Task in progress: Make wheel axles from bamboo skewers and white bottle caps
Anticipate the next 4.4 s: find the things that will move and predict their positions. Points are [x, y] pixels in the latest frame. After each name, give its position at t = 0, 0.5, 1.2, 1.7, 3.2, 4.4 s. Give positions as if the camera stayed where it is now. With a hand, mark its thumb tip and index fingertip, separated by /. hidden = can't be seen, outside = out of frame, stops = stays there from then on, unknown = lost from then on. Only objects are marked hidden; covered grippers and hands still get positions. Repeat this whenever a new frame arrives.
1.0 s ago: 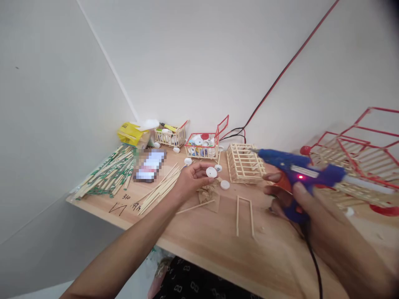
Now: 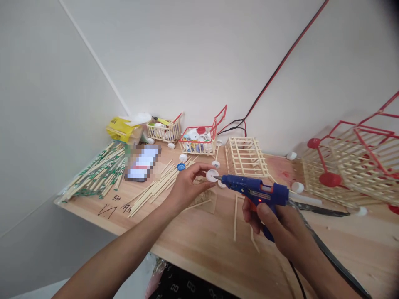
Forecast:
right hand: [255, 204]/[246, 211] [251, 203]/[249, 217] [248, 203]/[257, 225] [247, 203]/[258, 225] stops

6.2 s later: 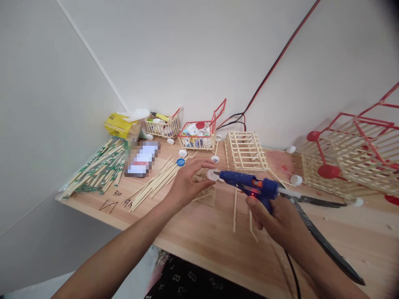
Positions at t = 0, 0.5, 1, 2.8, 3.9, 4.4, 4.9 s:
right hand: [246, 196]/[261, 220] [246, 196]/[262, 221] [247, 198]/[253, 211] unknown

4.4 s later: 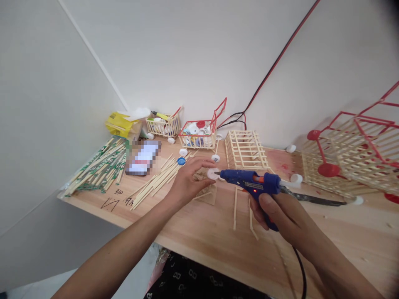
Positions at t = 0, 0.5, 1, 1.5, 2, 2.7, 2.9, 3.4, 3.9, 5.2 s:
white bottle cap: [213, 174] [213, 174] [213, 174] [214, 175] [214, 175] [215, 176] [214, 176] [214, 176] [215, 175] [229, 208]
blue hot glue gun: hidden [251, 185] [254, 184] [251, 185] [253, 183] [251, 185] [252, 185] [253, 185] [253, 185] [341, 199]
left hand: [216, 180]/[217, 168] [216, 180]/[217, 168] [216, 181]/[217, 168] [218, 182]/[219, 169] [217, 183]/[220, 170] [218, 183]/[220, 171] [218, 183]/[220, 171] [217, 183]/[220, 170] [218, 184]/[222, 171] [217, 208]/[222, 191]

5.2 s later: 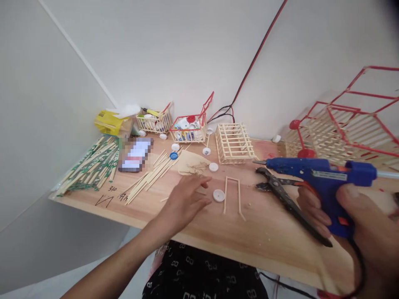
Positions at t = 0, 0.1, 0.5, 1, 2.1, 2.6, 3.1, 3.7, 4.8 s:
white bottle cap: [219, 195] [219, 195] [219, 195] [219, 195] [219, 195] [218, 188] [213, 175] [210, 175] [210, 176]
blue hot glue gun: [308, 176] [316, 176] [291, 178] [287, 179] [280, 194] [284, 198] [261, 184] [244, 179] [238, 179]
left hand: [207, 196]/[211, 180] [214, 205]/[216, 182] [187, 172]/[191, 159] [180, 174]/[185, 175] [212, 203]/[210, 183] [214, 193]/[217, 186] [211, 179]/[213, 173] [208, 178]/[210, 173] [208, 181]/[209, 174]

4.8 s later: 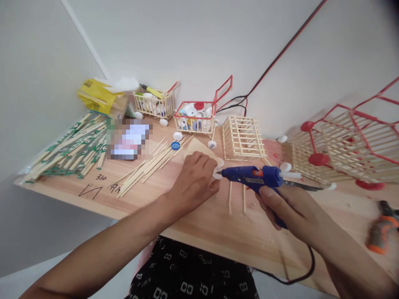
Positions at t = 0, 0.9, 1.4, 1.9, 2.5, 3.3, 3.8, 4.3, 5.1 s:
blue hot glue gun: [256, 180] [252, 181] [253, 182] [251, 181] [251, 182] [258, 207] [315, 201] [354, 214] outside
right hand: [259, 187]/[267, 213] [255, 188]/[268, 216] [257, 188]/[267, 215] [255, 188]/[269, 218] [255, 189]/[268, 217] [258, 214]/[249, 203] [295, 205]/[298, 192] unknown

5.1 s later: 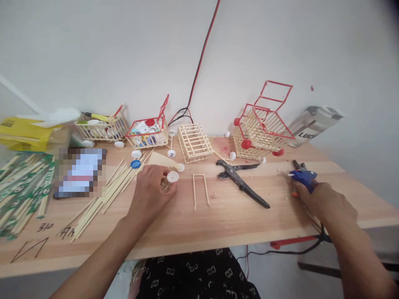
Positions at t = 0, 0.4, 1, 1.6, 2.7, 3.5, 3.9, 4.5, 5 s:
white bottle cap: [173, 176] [172, 177] [149, 176] [155, 177] [185, 177] stops
bamboo skewer with a white cap wheel: [224, 156] [224, 156] [224, 156] [219, 154] [214, 146] [201, 156] [199, 156] stops
left hand: [171, 181]/[170, 176] [171, 181]/[170, 177] [149, 179]/[146, 174] [154, 181]/[152, 176] [184, 182]/[183, 176] [185, 182]/[185, 180] stops
right hand: [297, 180]/[307, 190] [292, 171]/[295, 172] [223, 157]/[222, 160] [219, 156]/[221, 158] [202, 160]/[200, 163] [191, 170]/[191, 173] [191, 171]/[190, 174] stops

